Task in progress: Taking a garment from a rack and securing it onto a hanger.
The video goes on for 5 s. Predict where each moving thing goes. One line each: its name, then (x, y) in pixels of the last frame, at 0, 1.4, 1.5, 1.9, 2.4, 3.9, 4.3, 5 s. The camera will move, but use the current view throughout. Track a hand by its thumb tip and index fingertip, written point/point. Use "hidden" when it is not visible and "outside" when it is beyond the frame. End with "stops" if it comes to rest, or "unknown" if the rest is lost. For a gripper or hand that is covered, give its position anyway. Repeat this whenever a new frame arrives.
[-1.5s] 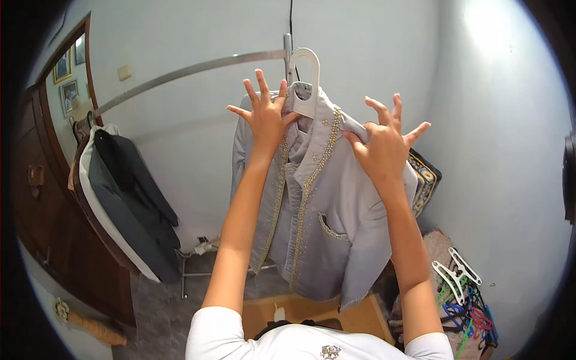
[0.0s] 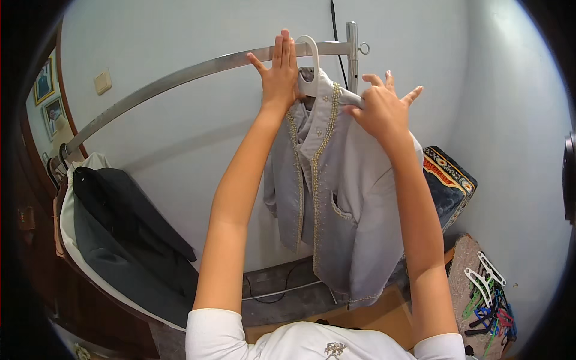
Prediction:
grey gold-trimmed jacket on white hanger: (335, 193) (246, 216) (235, 217) (199, 225) (176, 239) (143, 236) (141, 234) (137, 243)
left hand: (298, 82)/(291, 42) (182, 93)/(172, 66) (196, 83)/(176, 53) (98, 126)/(95, 117) (84, 133)/(86, 120) (61, 206)/(64, 211) (98, 258)/(84, 257) (175, 317)/(154, 315)
right hand: (350, 109)/(366, 109) (190, 189)/(192, 179) (184, 187)/(188, 175) (160, 197)/(163, 184) (103, 213)/(106, 206) (74, 227)/(79, 207) (114, 284)/(107, 254) (212, 322)/(197, 310)

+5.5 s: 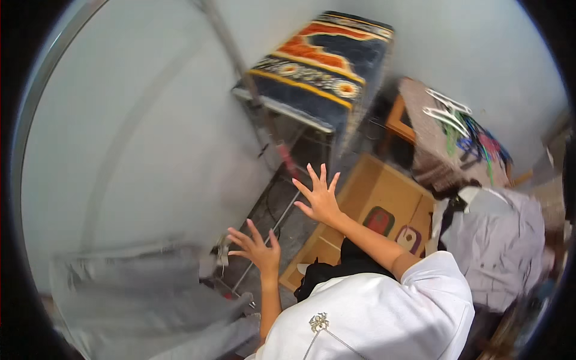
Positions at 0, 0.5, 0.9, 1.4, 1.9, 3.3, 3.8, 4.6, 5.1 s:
bright green plastic hanger: hidden (490, 169) (490, 169) (490, 169) (490, 169) (491, 169) (493, 170) (506, 169) (518, 187)
black plastic hanger: hidden (470, 162) (470, 162) (470, 162) hidden (489, 156) (485, 163) (484, 153) (500, 147)
left hand: (270, 232)/(247, 220) (411, 154)/(411, 130) (472, 170)/(479, 153) (477, 167)/(483, 159) (476, 174)/(477, 172) (491, 149)/(493, 140) (490, 156)/(492, 156) (491, 141)/(489, 139) (499, 143)/(500, 142)
right hand: (297, 204)/(295, 180) (452, 178)/(468, 168) (482, 234)/(494, 237) (502, 188)/(511, 186) (495, 197)/(504, 200) (497, 163)/(497, 164) (498, 164)/(498, 165) (511, 169)/(512, 170) (521, 184)/(522, 185)

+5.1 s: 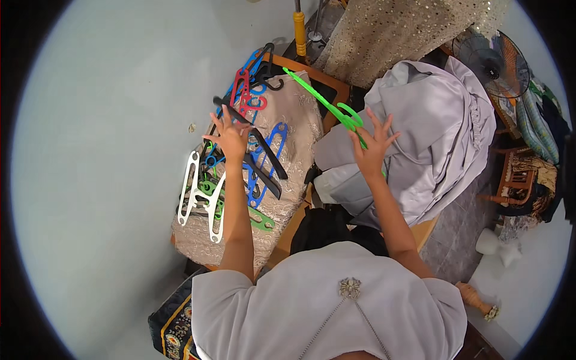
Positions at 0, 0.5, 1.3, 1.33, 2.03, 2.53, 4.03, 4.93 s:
bright green plastic hanger: (340, 117) (331, 125) (404, 155) (411, 158) (492, 187) (500, 173) (499, 158) (477, 151)
black plastic hanger: (255, 134) (249, 156) (286, 151) stops
grey trousers: (423, 121) (423, 121) (423, 121) (423, 121) (428, 109) (435, 107) (420, 118) (389, 154)
left hand: (246, 131)/(244, 128) (247, 159)/(242, 140) (363, 136)/(378, 117) (371, 136)/(388, 117) (455, 133)/(468, 112) (455, 134)/(469, 114) (417, 115)/(416, 103) (366, 130)/(380, 118)
right hand: (349, 135)/(351, 130) (343, 142)/(344, 138) (414, 170)/(415, 168) (421, 172)/(422, 170) (484, 203)/(485, 202) (489, 187)/(490, 185) (486, 166)/(487, 164) (471, 146)/(469, 145)

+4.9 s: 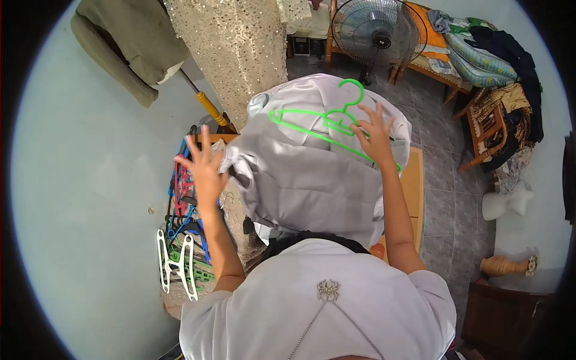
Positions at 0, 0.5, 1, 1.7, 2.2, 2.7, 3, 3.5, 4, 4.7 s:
bright green plastic hanger: (333, 128) (324, 130) (322, 126) (322, 126) (322, 126) (322, 126) (322, 126) (318, 131) (337, 119) (325, 101)
grey trousers: (288, 180) (302, 176) (312, 171) (317, 172) (317, 176) (315, 171) (319, 171) (348, 168) (366, 176) (364, 165)
left hand: (220, 169)/(224, 155) (273, 146)/(285, 135) (314, 149)/(301, 118) (270, 156)/(267, 148) (280, 162)/(273, 156) (304, 158)/(297, 161) (314, 173)/(316, 157) (287, 138)/(286, 127) (308, 102)/(310, 97) (306, 97)/(300, 74)
right hand: (354, 128)/(356, 127) (333, 130)/(338, 121) (323, 151)/(333, 145) (352, 137)/(356, 138) (345, 141)/(354, 124) (320, 144)/(330, 145) (318, 163)/(327, 151) (375, 150)/(377, 140) (399, 175)/(393, 160) (390, 161)/(384, 148)

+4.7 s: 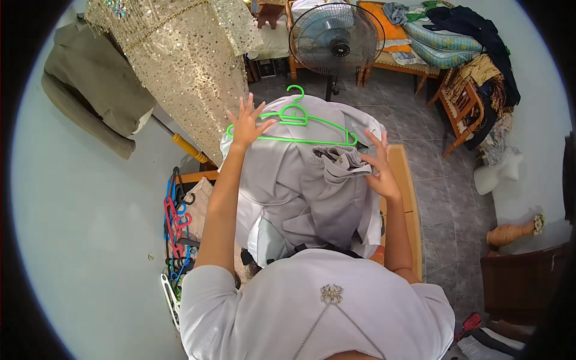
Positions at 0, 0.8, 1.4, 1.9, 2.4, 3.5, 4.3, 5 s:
grey trousers: (337, 184) (339, 219) (338, 259) (357, 307) (355, 341) (334, 347) (335, 355) (334, 349)
left hand: (274, 124)/(264, 103) (323, 203)/(324, 182) (328, 237)/(331, 225) (345, 287)/(345, 284) (335, 324)/(340, 324) (310, 326)/(318, 325) (323, 344)/(333, 342) (320, 345)/(331, 342)
right hand: (366, 171)/(357, 160) (370, 202)/(352, 191) (379, 251)/(371, 240) (384, 311)/(380, 311) (368, 338)/(379, 340) (352, 341)/(349, 348) (341, 340)/(340, 342) (340, 335)/(349, 337)

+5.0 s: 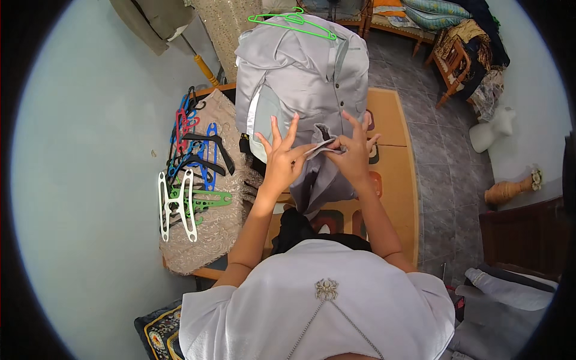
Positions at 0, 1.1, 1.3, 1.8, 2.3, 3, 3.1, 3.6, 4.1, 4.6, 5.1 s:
grey trousers: (320, 171) (320, 175) (320, 175) (317, 185) (331, 177) (327, 175) (321, 179) (315, 179) (322, 164) (339, 164) (344, 166)
left hand: (303, 155)/(314, 147) (300, 160)/(313, 153) (299, 159)/(308, 154) (282, 193)/(287, 188) (325, 193)/(306, 170) (304, 182)/(294, 152) (274, 176)/(270, 150) (252, 160)/(253, 158) (263, 163)/(271, 151) (325, 164)/(313, 146) (329, 156)/(320, 152)
right hand: (325, 153)/(334, 151) (324, 156)/(333, 156) (324, 157)/(333, 155) (348, 171)/(349, 168) (343, 148)/(341, 149) (348, 150)/(342, 152) (362, 151)/(358, 153) (373, 156)/(381, 152) (379, 122)/(386, 121) (355, 115)/(367, 117) (354, 117)/(364, 119)

